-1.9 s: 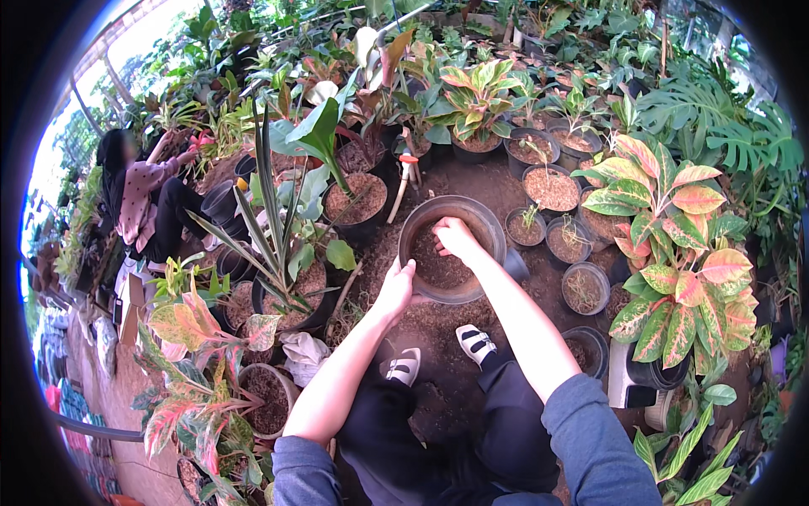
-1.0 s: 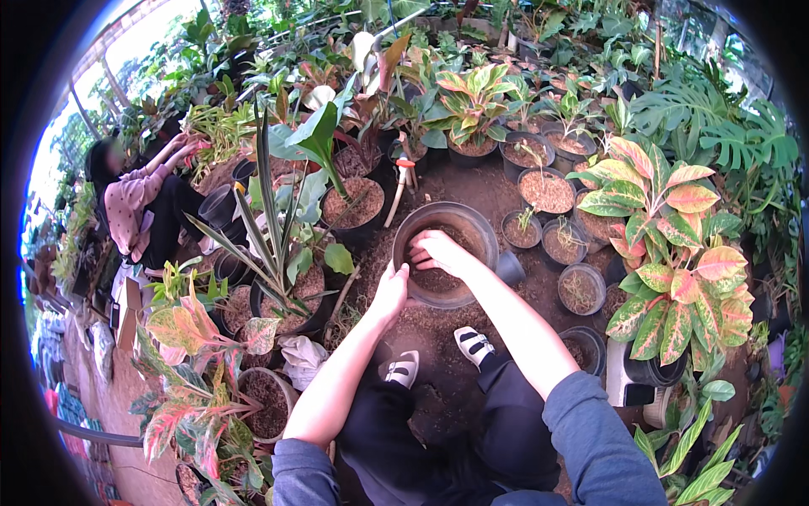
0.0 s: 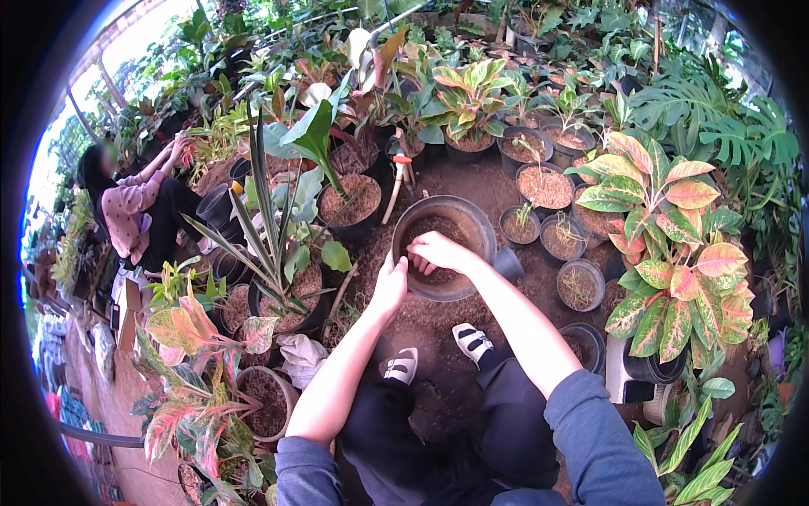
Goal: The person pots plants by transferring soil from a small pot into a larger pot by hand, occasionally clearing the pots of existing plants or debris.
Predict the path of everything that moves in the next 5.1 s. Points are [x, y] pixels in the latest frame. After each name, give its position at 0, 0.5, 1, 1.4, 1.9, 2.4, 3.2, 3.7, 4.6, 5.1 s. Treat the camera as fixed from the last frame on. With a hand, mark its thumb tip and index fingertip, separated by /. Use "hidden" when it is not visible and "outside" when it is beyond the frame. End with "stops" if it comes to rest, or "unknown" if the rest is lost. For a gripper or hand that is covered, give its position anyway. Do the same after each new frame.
large black plastic pot: [442, 248] [441, 252] [446, 261] [444, 262] [447, 258] [439, 254] [441, 256] [437, 260] [392, 263] [397, 274]
small black plastic pot: [508, 264] [508, 264] [508, 264] [508, 264] [508, 264] [508, 264] [508, 264] [508, 264] [508, 264] [488, 257]
left hand: [401, 257]/[403, 247] [399, 259]/[398, 243] [403, 264]/[405, 253] [402, 265]/[407, 257] [406, 262]/[410, 254] [398, 261]/[399, 249] [403, 261]/[404, 249] [397, 263]/[398, 249] [376, 280]/[381, 278] [378, 288]/[379, 291]
right hand: [411, 251]/[410, 262] [432, 262]/[438, 263] [434, 244]/[438, 244] [423, 246]/[425, 245] [420, 263]/[422, 265] [431, 259]/[434, 262] [420, 264]/[429, 273] [429, 256]/[438, 258] [520, 279]/[523, 287] [502, 276]/[508, 271]

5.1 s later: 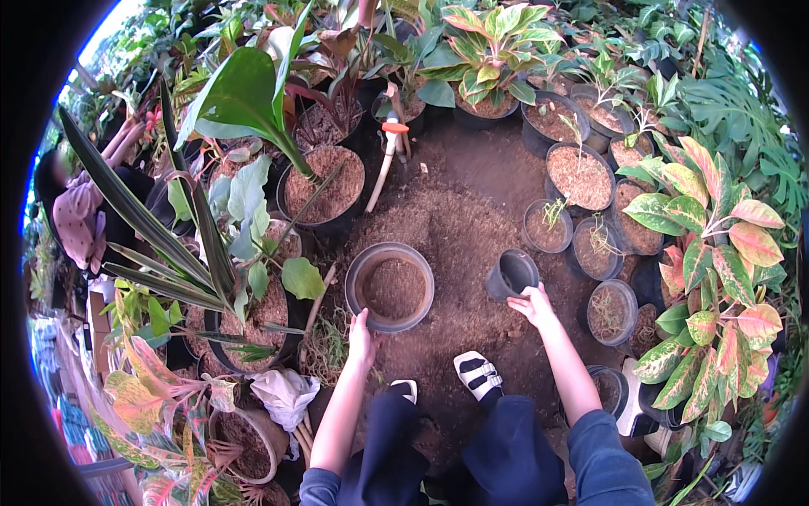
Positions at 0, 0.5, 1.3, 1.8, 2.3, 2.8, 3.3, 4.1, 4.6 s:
small black plastic pot: [512, 275] [482, 283] [490, 223] [487, 205] [464, 212] [456, 217] [462, 229] [464, 247] [479, 251]
left hand: [365, 310]/[366, 307] [358, 309]/[353, 304] [359, 306]/[350, 296] [365, 307]/[352, 292] [366, 306]/[350, 293] [368, 305]/[347, 294] [367, 306]/[349, 292] [367, 306]/[350, 292] [365, 308]/[360, 301]
right hand: [523, 291]/[529, 280] [496, 287]/[512, 275] [489, 238]/[516, 212] [483, 224]/[503, 198] [466, 236]/[483, 207] [467, 242]/[477, 212] [477, 253]/[485, 222] [481, 268]/[489, 235] [504, 260]/[515, 251]

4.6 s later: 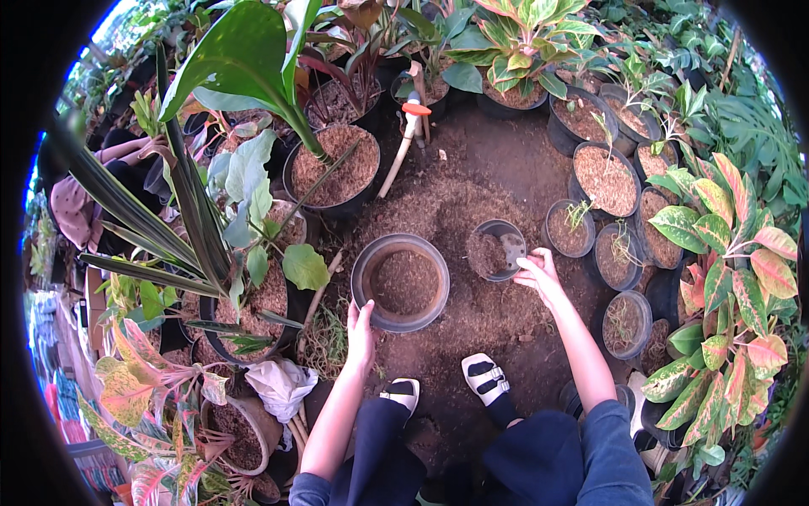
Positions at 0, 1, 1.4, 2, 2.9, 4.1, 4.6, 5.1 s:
large black plastic pot: [399, 282] [401, 280] [406, 278] [406, 282] [406, 281] [404, 282] [396, 294] [429, 327]
small black plastic pot: [497, 249] [482, 248] [453, 255] [415, 264] [426, 246] [532, 260] stops
left hand: [369, 303]/[364, 294] [367, 308]/[360, 294] [375, 308]/[370, 294] [377, 308]/[377, 299] [373, 312]/[375, 303] [380, 311]/[395, 310] [349, 365]/[392, 335] [345, 357]/[363, 333]
right hand: [521, 260]/[532, 251] [505, 275]/[526, 251] [460, 297]/[491, 259] [435, 305]/[452, 263] [435, 294]/[464, 250] [528, 313]/[524, 307] [452, 395]/[468, 382] [450, 374]/[453, 364]

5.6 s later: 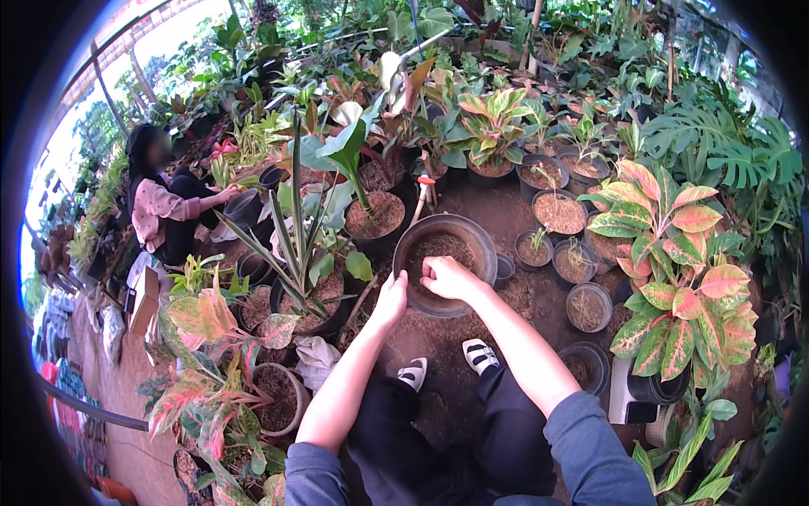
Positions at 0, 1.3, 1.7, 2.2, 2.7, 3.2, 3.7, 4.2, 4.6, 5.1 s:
large black plastic pot: [445, 264] [459, 269] [451, 269] [445, 266] [449, 270] [460, 280] [460, 279] [446, 268] [448, 266] [455, 270]
left hand: [403, 271]/[411, 269] [416, 275]/[420, 268] [410, 274]/[416, 269] [403, 274]/[409, 268] [408, 273]/[411, 266] [419, 279]/[419, 267] [417, 277]/[419, 268] [406, 272]/[410, 267] [404, 270]/[406, 259] [413, 273]/[414, 264]
right hand: [424, 279]/[429, 275] [423, 260]/[423, 259] [418, 264]/[415, 262] [418, 274]/[420, 274] [436, 263]/[444, 264] [436, 261]/[443, 263] [433, 268]/[439, 266] [438, 261]/[445, 264] [427, 273]/[423, 275] [435, 247]/[434, 245]

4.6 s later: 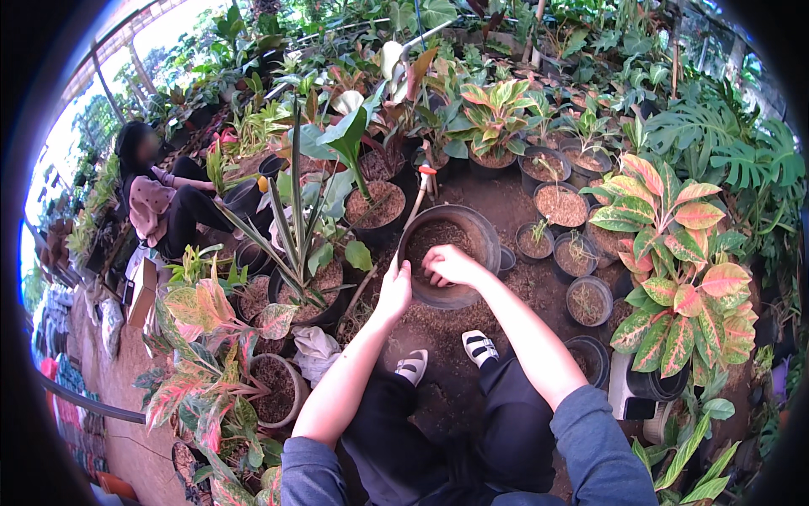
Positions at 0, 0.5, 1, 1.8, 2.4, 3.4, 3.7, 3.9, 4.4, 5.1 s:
left hand: [404, 260]/[406, 249] [414, 263]/[415, 254] [413, 264]/[412, 255] [411, 262]/[413, 253] [420, 267]/[422, 258] [416, 265]/[418, 257] [419, 264]/[420, 256] [421, 264]/[422, 255] [411, 262]/[412, 252] [405, 266]/[408, 258]
right hand: [428, 263]/[424, 266] [436, 237]/[435, 235] [440, 236]/[436, 232] [425, 270]/[422, 266] [451, 257]/[457, 255] [437, 266]/[457, 239] [437, 264]/[451, 237] [437, 267]/[445, 240] [439, 267]/[457, 239] [424, 284]/[428, 260]

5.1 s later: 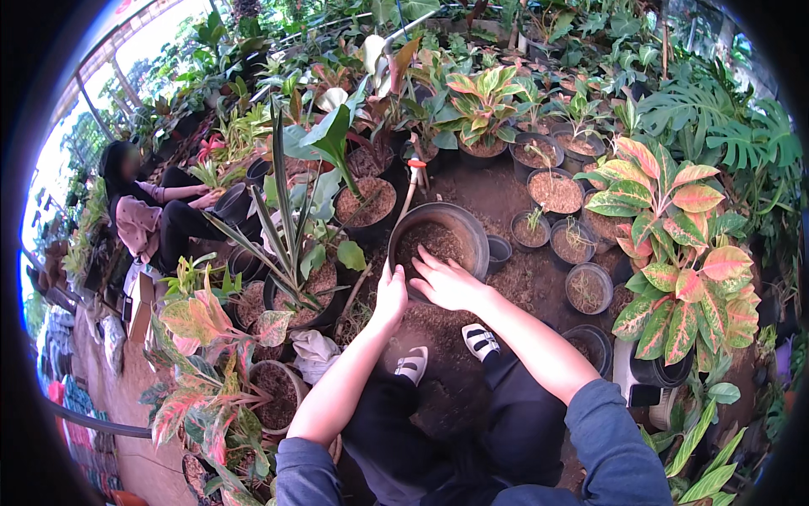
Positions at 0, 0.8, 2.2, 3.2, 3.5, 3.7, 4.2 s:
large black plastic pot: [437, 252] [408, 264] [414, 273] [415, 273] [415, 273] [415, 271] [419, 268]
small black plastic pot: [498, 252] [498, 252] [489, 249] [474, 260] [477, 256] [476, 250] [443, 225]
left hand: [396, 264]/[399, 256] [388, 283]/[396, 281] [389, 287]/[390, 287] [389, 288]/[390, 287] [389, 289]/[390, 287] [390, 288]/[391, 286] [398, 289]/[400, 289]
right hand: [416, 282]/[419, 256] [501, 258]/[510, 269] [489, 269]/[509, 246] [481, 268]/[499, 262] [487, 264]/[503, 261] [490, 257]/[504, 254] [456, 236]/[478, 218]

